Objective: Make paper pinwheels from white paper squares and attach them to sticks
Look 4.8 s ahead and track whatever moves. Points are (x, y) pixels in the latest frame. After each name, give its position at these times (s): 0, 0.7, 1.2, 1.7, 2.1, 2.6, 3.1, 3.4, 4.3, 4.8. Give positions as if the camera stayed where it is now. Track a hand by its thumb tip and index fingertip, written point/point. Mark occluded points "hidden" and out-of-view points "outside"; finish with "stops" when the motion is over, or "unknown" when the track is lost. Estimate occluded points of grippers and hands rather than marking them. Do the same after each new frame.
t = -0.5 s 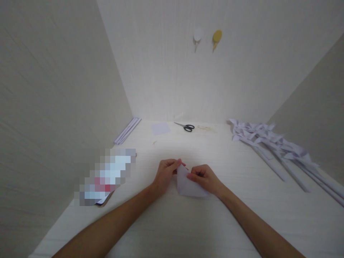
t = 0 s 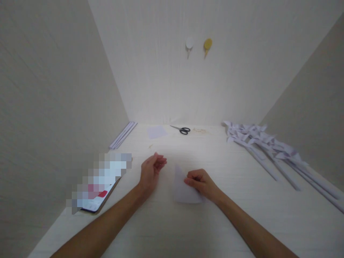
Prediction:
white paper square: (184, 189) (180, 186) (173, 173) (176, 172) (177, 169) (180, 168) (183, 169) (181, 162) (179, 156) (178, 156)
left hand: (161, 152)/(166, 156) (178, 163)/(173, 175) (162, 154)/(159, 164) (166, 155)/(163, 166) (169, 156)/(171, 161) (172, 166)/(177, 156) (175, 165)/(180, 160) (175, 161)/(178, 162) (165, 152)/(172, 156) (166, 154)/(173, 155)
right hand: (184, 180)/(194, 186) (183, 175)/(188, 182) (188, 173)/(191, 180) (191, 164)/(191, 168) (190, 165)/(192, 173) (192, 163)/(195, 171) (193, 163)/(196, 170) (192, 163)/(193, 169) (190, 166)/(189, 170) (189, 168)/(189, 167)

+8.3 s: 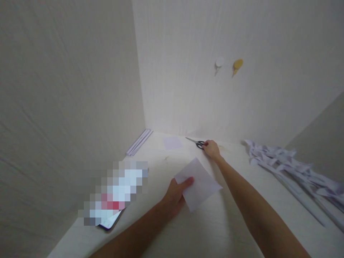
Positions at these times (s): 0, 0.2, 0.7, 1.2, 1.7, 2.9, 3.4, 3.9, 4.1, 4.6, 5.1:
white paper square: (198, 184) (198, 185) (199, 185) (198, 185) (208, 195) (220, 180) (219, 180) (208, 164) (200, 151) stops
black-handled scissors: (197, 143) (197, 143) (199, 145) (225, 161) (241, 197) (258, 189) (263, 196) (241, 190) (236, 193) (229, 205) (228, 204)
left hand: (195, 178)/(194, 174) (195, 179)/(193, 175) (196, 179)/(194, 175) (197, 181)/(195, 175) (208, 189)/(207, 185) (213, 182)/(214, 181) (221, 191)/(219, 191) (213, 177)/(213, 183) (206, 165)/(204, 168) (208, 165)/(207, 161) (209, 167)/(208, 165)
right hand: (204, 146)/(204, 146) (202, 145)/(203, 144) (203, 148)/(203, 147) (219, 166)/(219, 169) (227, 199)/(227, 203) (234, 191)/(237, 190) (235, 192)/(238, 193) (228, 193)/(224, 193) (228, 196)/(219, 200) (223, 209)/(219, 219) (221, 208)/(218, 218)

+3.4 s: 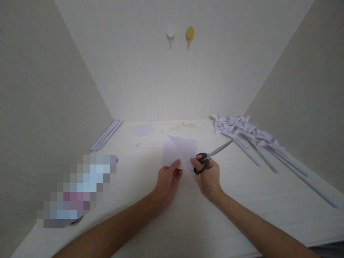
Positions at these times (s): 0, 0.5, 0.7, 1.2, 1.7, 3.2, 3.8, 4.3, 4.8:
white paper square: (180, 153) (170, 141) (160, 131) (160, 130) (161, 132) (163, 132) (163, 133) (164, 132) (166, 134)
black-handled scissors: (208, 156) (194, 156) (189, 159) (182, 170) stops
left hand: (181, 161)/(180, 162) (174, 151)/(175, 157) (166, 143)/(166, 146) (166, 142)/(167, 139) (167, 143)/(168, 142) (168, 144)/(168, 141) (168, 144)/(168, 141) (169, 144)/(168, 141) (171, 147)/(170, 141)
right hand: (192, 159)/(196, 159) (187, 161)/(185, 162) (186, 164)/(181, 169) (179, 174)/(180, 184) (178, 175)/(180, 183) (178, 177)/(187, 185) (178, 178)/(188, 185) (178, 178)/(188, 185) (179, 175)/(187, 184)

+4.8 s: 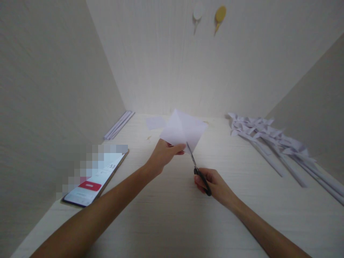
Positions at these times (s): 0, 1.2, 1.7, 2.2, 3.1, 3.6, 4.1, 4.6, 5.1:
white paper square: (183, 130) (186, 135) (188, 136) (189, 136) (197, 162) (198, 162) (196, 163) (198, 155) (182, 131)
black-handled scissors: (196, 169) (197, 169) (198, 169) (198, 169) (221, 157) (223, 156) (220, 157) (220, 158) (198, 168)
left hand: (187, 144)/(186, 138) (190, 149)/(189, 145) (190, 151)/(189, 148) (191, 151)/(190, 148) (197, 177)/(199, 180) (197, 175)/(201, 179) (201, 171)/(203, 184) (199, 163)/(197, 166) (182, 138)/(182, 141)
right hand: (193, 176)/(201, 186) (194, 175)/(199, 186) (196, 175)/(197, 185) (196, 175)/(196, 184) (205, 164)/(210, 164) (205, 162)/(210, 163) (202, 165)/(208, 164) (203, 162)/(208, 164) (195, 174)/(202, 184)

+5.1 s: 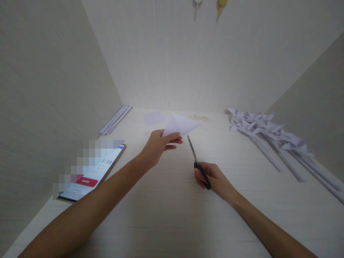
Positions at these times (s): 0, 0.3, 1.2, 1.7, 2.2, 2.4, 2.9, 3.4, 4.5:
white paper square: (181, 126) (182, 127) (183, 129) (184, 128) (181, 129) (180, 129) (179, 129) (195, 143) (199, 168)
black-handled scissors: (197, 163) (196, 165) (196, 166) (197, 166) (196, 165) (195, 166) (196, 165) (220, 150) (222, 148)
left hand: (181, 133)/(180, 136) (182, 135)/(183, 136) (184, 137)/(184, 137) (184, 137)/(183, 137) (183, 137)/(184, 138) (183, 137)/(183, 139) (182, 135)/(183, 137) (191, 151)/(194, 153) (194, 171)/(194, 168)
right hand: (194, 170)/(201, 180) (193, 172)/(202, 183) (192, 174)/(203, 183) (193, 173)/(203, 183) (192, 172)/(201, 182) (191, 173)/(202, 183) (193, 172)/(202, 182) (214, 150)/(208, 157) (210, 154)/(210, 153)

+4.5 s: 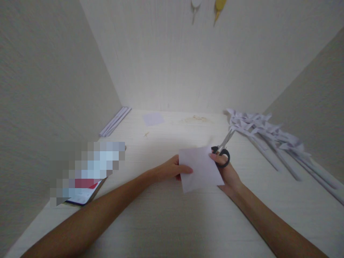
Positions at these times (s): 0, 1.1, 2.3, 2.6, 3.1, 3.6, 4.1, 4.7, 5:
white paper square: (199, 168) (169, 117) (175, 122) (181, 125) (182, 129) (183, 129) (183, 129) (182, 130) (185, 131)
black-handled scissors: (221, 148) (192, 164) stops
left hand: (194, 171)/(194, 168) (176, 129)/(173, 142) (181, 133)/(179, 143) (184, 138)/(180, 147) (185, 142)/(182, 152) stops
right hand: (210, 154)/(209, 153) (191, 173)/(192, 179) (195, 172)/(193, 179) (194, 172)/(193, 179) (195, 172)/(194, 181) (196, 172)/(197, 182) (195, 172)/(200, 183) stops

